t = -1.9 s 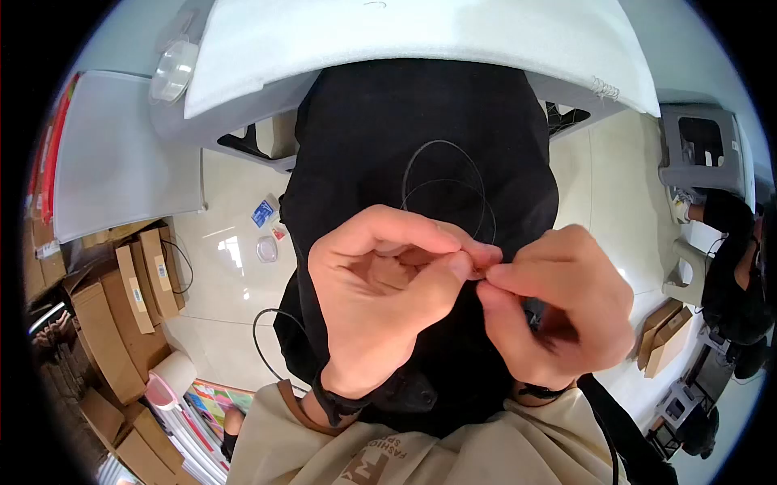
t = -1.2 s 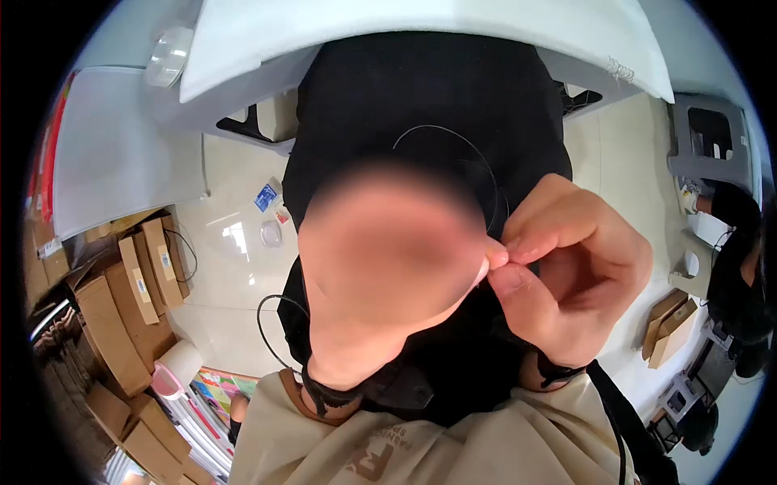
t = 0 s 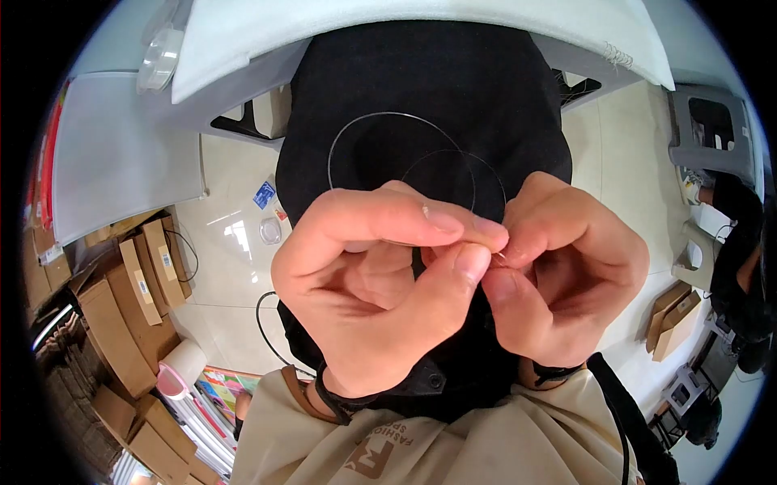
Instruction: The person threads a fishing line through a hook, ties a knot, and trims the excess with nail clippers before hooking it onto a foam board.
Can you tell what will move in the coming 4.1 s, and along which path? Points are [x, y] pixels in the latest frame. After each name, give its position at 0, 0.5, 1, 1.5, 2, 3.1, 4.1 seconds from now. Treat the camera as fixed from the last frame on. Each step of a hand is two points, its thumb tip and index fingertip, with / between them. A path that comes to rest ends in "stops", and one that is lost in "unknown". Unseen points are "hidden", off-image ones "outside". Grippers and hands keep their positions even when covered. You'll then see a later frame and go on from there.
clear fishing line: [391, 114] [378, 121] [380, 130] [394, 133] [389, 134] [346, 125] [556, 344]
left hand: [461, 263]/[435, 219] [446, 262]/[424, 232] [444, 253]/[412, 212] [463, 266]/[435, 237] [428, 277]/[406, 232] [465, 310]/[480, 300] [536, 369]/[528, 314]
right hand: [501, 280]/[511, 258] [488, 272]/[515, 259] [500, 296]/[509, 266] [501, 284]/[527, 256] [539, 310]/[559, 291] [561, 345]/[583, 323] [583, 354]/[607, 346]

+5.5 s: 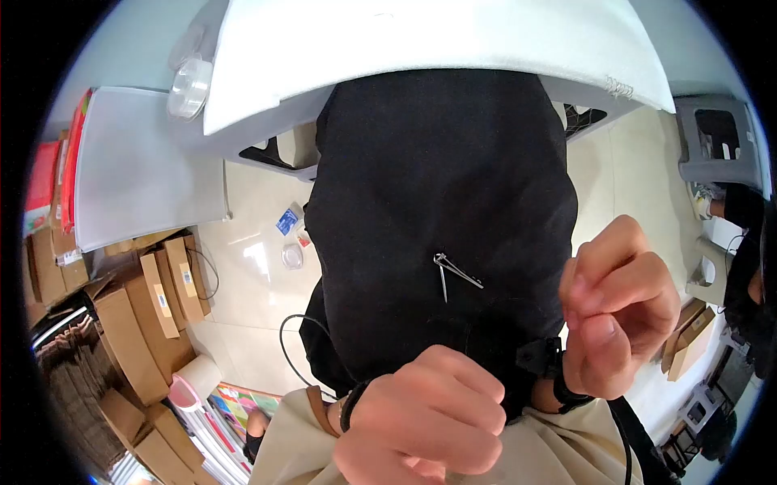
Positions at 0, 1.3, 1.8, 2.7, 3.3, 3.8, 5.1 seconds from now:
clear fishing line: hidden hidden [519, 408] [471, 348] [440, 309] [457, 380] [512, 407]
small metal fishing hook: hidden hidden hidden hidden [446, 296] [455, 332] hidden
silver and blue nail clippers: [452, 270] [452, 270] [452, 270] [431, 283] [521, 268] [521, 301] [569, 357]
left hand: outside [532, 425]/[521, 414] [504, 382]/[426, 393] [363, 349]/[372, 385] [368, 385]/[350, 363] [389, 410]/[365, 393] [482, 347]/[478, 304]
right hand: [594, 331]/[591, 307] [583, 334]/[593, 310] [567, 376]/[590, 340] [444, 292]/[464, 286] [471, 341]/[469, 267] [462, 335]/[473, 325] [482, 337]/[528, 303]

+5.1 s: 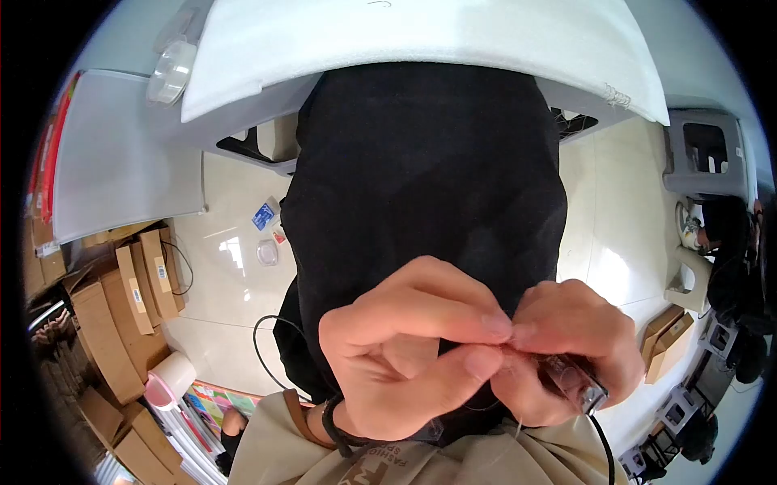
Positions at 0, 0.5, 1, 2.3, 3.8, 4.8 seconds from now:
clear fishing line: [515, 434] [467, 395] [487, 434] [482, 433] [440, 415] [470, 359]
small metal fishing hook: hidden [467, 322] [491, 399] hidden [450, 370] [495, 305]
silver and blue nail clippers: [575, 383] [540, 336] [527, 382] [518, 393] [495, 330] [457, 254]
left hand: [486, 375]/[478, 325] [438, 343]/[447, 274] [469, 423]/[433, 340] [468, 428]/[423, 360] [422, 388]/[368, 336] [482, 319]/[448, 262]
right hand: [478, 358]/[534, 326] [559, 367]/[540, 295] [515, 439]/[521, 338] [487, 443]/[525, 363] [468, 363]/[507, 293] [494, 313]/[511, 304]

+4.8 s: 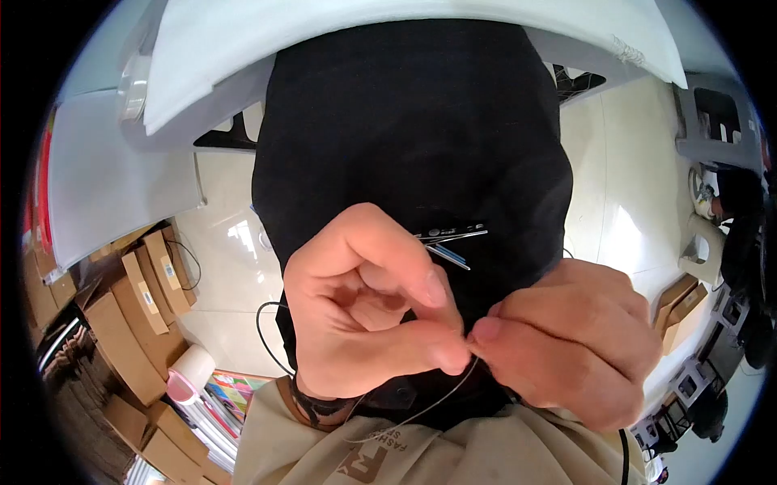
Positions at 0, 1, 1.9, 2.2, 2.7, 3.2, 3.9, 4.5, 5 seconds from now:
clear fishing line: [435, 404] [677, 176] [685, 166] [675, 159] [676, 166] [665, 178] [686, 174] hidden hidden
small metal fishing hook: [469, 341] [643, 57] [642, 59] [644, 59] [636, 64] [637, 65] [639, 61] [647, 55] [647, 55]
left hand: [452, 357]/[414, 279] [661, 313]/[656, 315] [650, 300]/[646, 301] [648, 301]/[644, 302] [638, 296]/[637, 296] stops
right hand: [472, 343]/[493, 334] [652, 71]/[650, 74] [648, 69]/[646, 75] [649, 68]/[645, 74] [635, 71]/[640, 78] [637, 91]/[648, 89] [636, 69]/[647, 73] [645, 74]/[656, 67] [639, 75]/[648, 64]

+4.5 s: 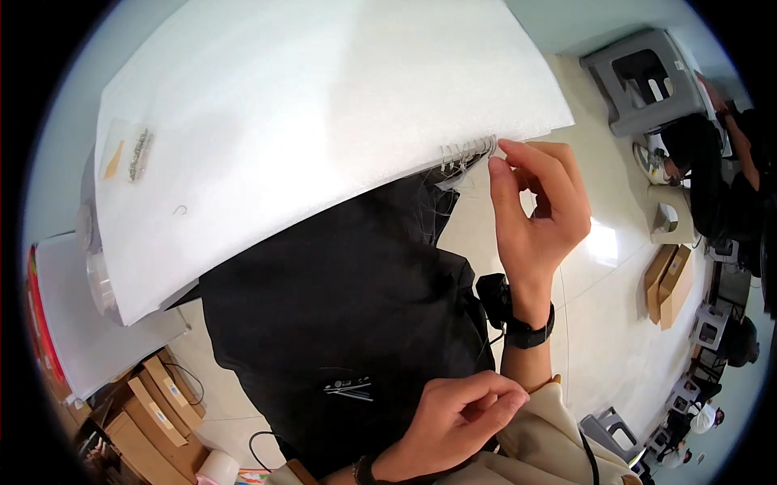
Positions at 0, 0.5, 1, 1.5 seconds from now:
left hand: [519, 396]/[516, 394] [515, 398]/[514, 396] [503, 396]/[510, 397] [478, 396]/[486, 398]
right hand: [497, 162]/[506, 149] [488, 169]/[493, 154] [486, 174]/[491, 157] [483, 178]/[487, 158]

